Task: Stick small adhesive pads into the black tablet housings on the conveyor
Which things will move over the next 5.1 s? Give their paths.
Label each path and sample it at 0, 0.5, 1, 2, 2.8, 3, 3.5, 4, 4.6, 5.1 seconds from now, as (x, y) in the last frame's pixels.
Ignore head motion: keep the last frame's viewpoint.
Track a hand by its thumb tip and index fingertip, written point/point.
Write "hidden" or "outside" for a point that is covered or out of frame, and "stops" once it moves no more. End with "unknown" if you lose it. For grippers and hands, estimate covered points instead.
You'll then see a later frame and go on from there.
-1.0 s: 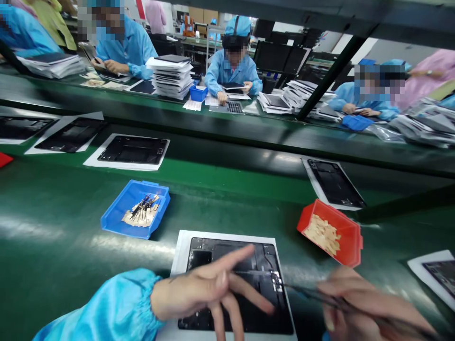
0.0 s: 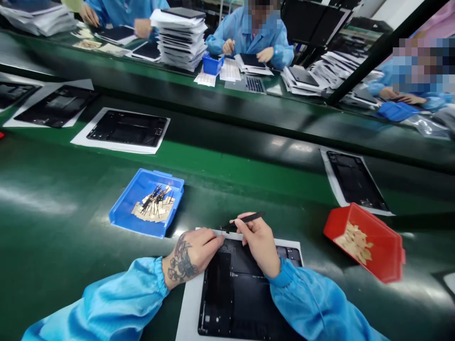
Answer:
black tweezers: (243, 220) (251, 233) (251, 233) (250, 233) (251, 242) (261, 241) (257, 235) (256, 239) (256, 235) (258, 235)
small adhesive pad with thin black tail: (227, 228) (228, 243) stops
left hand: (218, 242)/(224, 238) (219, 257)/(228, 252) (219, 258)/(227, 252) (219, 258)/(225, 253) (221, 254)/(224, 242) stops
right hand: (237, 219)/(238, 218) (239, 232)/(240, 232) (239, 234)/(239, 234) (239, 233)/(239, 235) (240, 240)/(239, 239) (248, 238)/(247, 237) (245, 233)/(247, 234) stops

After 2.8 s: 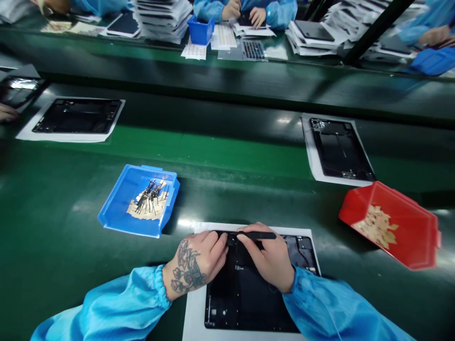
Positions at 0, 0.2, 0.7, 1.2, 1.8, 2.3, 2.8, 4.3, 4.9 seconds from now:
black tweezers: (256, 235) (267, 233) (264, 227) (263, 231) (262, 226) (265, 226) (264, 232) (257, 244) (268, 223)
right hand: (244, 234)/(242, 232) (252, 231)/(252, 230) (250, 226)/(252, 226) (249, 229)/(250, 229) (248, 226)/(250, 226) (250, 226)/(252, 228) (250, 231)/(250, 230) (243, 242)/(242, 243) (255, 220)/(256, 222)

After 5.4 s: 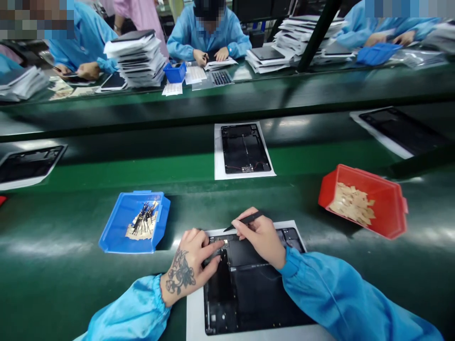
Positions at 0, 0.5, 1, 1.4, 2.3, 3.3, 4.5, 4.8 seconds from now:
black tweezers: (244, 221) (244, 221) (244, 221) (244, 221) (244, 220) (244, 221) (233, 239) (237, 232)
left hand: (217, 255)/(225, 243) (217, 254)/(225, 242) (217, 255)/(226, 244) (217, 256)/(225, 245) (216, 255)/(227, 244) (206, 247)/(215, 239) (203, 236)/(211, 239) (204, 237)/(212, 238)
right hand: (233, 221)/(238, 223) (233, 221)/(238, 223) (233, 221)/(238, 223) (233, 221)/(238, 223) (233, 221)/(238, 223) (233, 221)/(237, 223) (226, 242)/(225, 241) (228, 236)/(228, 236)

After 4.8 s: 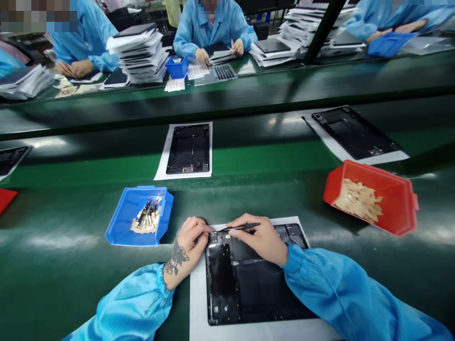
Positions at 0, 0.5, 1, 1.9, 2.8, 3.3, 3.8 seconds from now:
black tweezers: (240, 227) (247, 221) (248, 220) (274, 322) (257, 280) (252, 267) (251, 259)
black tablet housing on white sheet: (259, 274) (259, 274) (259, 274) (251, 247) (222, 148) stops
small adhesive pad with thin black tail: (226, 237) (226, 237) (226, 237) (228, 216) hidden hidden hidden
left hand: (206, 231)/(214, 233) (212, 243)/(221, 234) (213, 241)/(221, 232) (223, 206)/(224, 212) (191, 122)/(194, 114) (143, 208)/(145, 212) (159, 221)/(156, 222)
right hand: (231, 231)/(231, 231) (236, 221)/(239, 225) (236, 220)/(240, 224) (254, 332)/(258, 334) unknown

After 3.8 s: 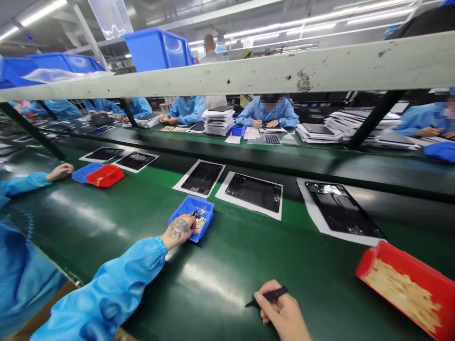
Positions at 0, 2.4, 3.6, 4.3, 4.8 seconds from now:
black tweezers: (267, 296) hidden (325, 197) (303, 236) (286, 265)
black tablet housing on white sheet: (343, 210) hidden (312, 184) (288, 254) (268, 312)
small adhesive pad with thin black tail: hidden hidden (229, 278) (224, 264) (243, 259)

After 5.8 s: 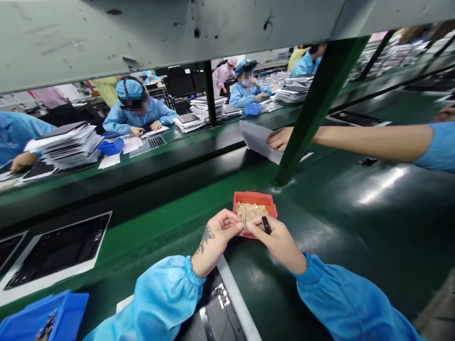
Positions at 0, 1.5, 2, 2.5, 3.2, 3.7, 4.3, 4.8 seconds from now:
black tweezers: (265, 224) (274, 218) (271, 223) (273, 220) (271, 221) (269, 224) (271, 223) (272, 217)
small adhesive pad with thin black tail: (245, 225) (251, 216) (248, 218) (251, 218) (249, 219) (249, 220) (241, 221) (198, 242)
left hand: (247, 224)/(241, 224) (248, 215)/(248, 217) (245, 214)/(248, 219) (248, 217)/(252, 223) (247, 217)/(251, 224) (247, 218)/(252, 225) (239, 217)/(242, 221) (194, 239)/(195, 221)
right hand: (247, 223)/(248, 230) (257, 213)/(256, 221) (257, 216)/(253, 218) (254, 218)/(250, 223) (251, 220)/(247, 222) (254, 221)/(250, 224) (260, 219)/(261, 226) (266, 214)/(262, 209)

